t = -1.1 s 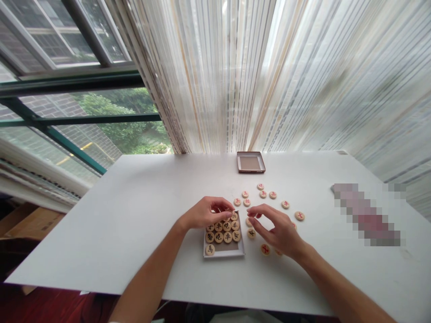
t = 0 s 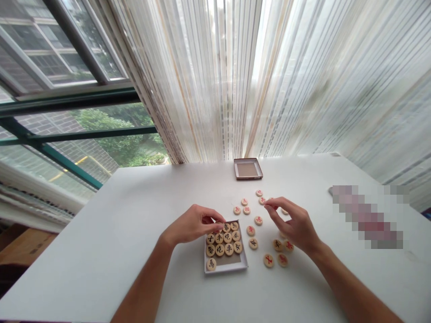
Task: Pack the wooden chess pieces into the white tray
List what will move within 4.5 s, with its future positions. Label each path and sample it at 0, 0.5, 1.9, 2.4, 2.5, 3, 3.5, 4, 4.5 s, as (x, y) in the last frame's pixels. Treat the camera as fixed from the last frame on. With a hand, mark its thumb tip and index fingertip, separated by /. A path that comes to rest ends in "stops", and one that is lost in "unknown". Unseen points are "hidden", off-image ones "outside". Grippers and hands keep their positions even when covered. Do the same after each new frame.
round wooden chess piece with black character: (222, 225) (221, 250) (221, 263) stops
round wooden chess piece with black character: (278, 245) (278, 245) (278, 245) (278, 245) (278, 245) (278, 245) (276, 243) (260, 220) (242, 212)
left hand: (224, 228)/(226, 226) (222, 255)/(225, 248) (225, 232)/(222, 224) (222, 238)/(222, 223) (222, 238)/(223, 223) (224, 220)/(223, 223) (225, 221)/(224, 224) (225, 211)/(225, 214) (242, 215)/(239, 211)
right hand: (270, 209)/(265, 206) (269, 207)/(266, 204) (266, 211)/(261, 209) (222, 295)/(216, 273) (223, 293)/(216, 273) (288, 253)/(280, 246) (272, 242)/(272, 244) (263, 224)/(257, 219) (245, 218)/(241, 211)

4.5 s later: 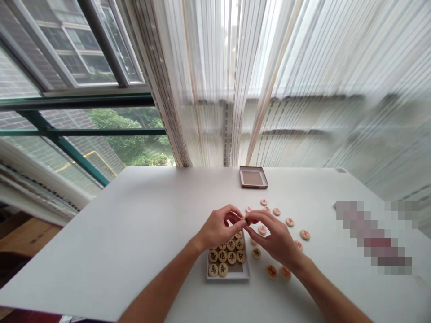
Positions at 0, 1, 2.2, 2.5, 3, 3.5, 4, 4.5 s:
round wooden chess piece with black character: (247, 220) (250, 223) (250, 230) stops
left hand: (247, 223)/(244, 218) (226, 264)/(229, 230) (249, 233)/(247, 226) (248, 231)/(247, 226) (249, 232)/(245, 226) (247, 233)/(247, 224) (248, 237)/(248, 229) (248, 235)/(248, 228)
right hand: (249, 226)/(246, 218) (254, 230)/(249, 223) (251, 237)/(252, 230) (250, 237)/(249, 228) (249, 237)/(246, 229) (252, 235)/(248, 225) (252, 233)/(249, 229) (253, 232)/(250, 230)

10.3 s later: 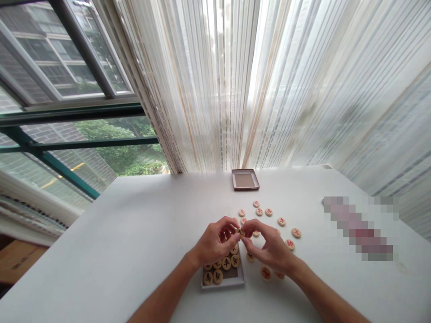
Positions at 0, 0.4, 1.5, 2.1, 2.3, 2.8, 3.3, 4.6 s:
left hand: (241, 236)/(240, 229) (239, 232)/(239, 229) (234, 250)/(234, 230) (230, 258)/(229, 230) (233, 230)/(231, 226) (239, 234)/(238, 227) (239, 235)/(238, 226) (239, 231)/(238, 227)
right hand: (245, 238)/(242, 233) (244, 238)/(241, 234) (247, 230)/(244, 226) (248, 229)/(242, 224) (246, 232)/(241, 224) (243, 236)/(238, 227) (244, 234)/(238, 224) (244, 233)/(242, 232)

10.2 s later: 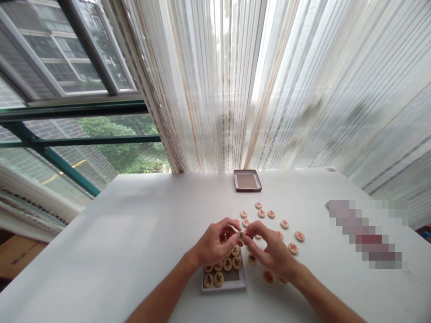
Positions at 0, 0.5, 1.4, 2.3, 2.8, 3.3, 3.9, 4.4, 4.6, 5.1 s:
round wooden chess piece with black character: (241, 237) (241, 234) (242, 233) (229, 273) (229, 277) stops
left hand: (241, 235)/(241, 231) (241, 238)/(241, 231) (228, 243)/(223, 233) (226, 236)/(224, 235) (230, 242)/(224, 232) (232, 279)/(233, 236) (251, 256)/(248, 248) (259, 269)/(255, 259) (256, 268)/(255, 259) (257, 274)/(257, 259)
right hand: (246, 238)/(247, 239) (246, 238)/(246, 238) (247, 235)/(241, 233) (231, 272)/(232, 279) (247, 274)/(246, 279) (296, 274)/(294, 271) (297, 270)/(294, 269) (302, 271)/(300, 274) (305, 272)/(302, 276) (306, 271)/(302, 275)

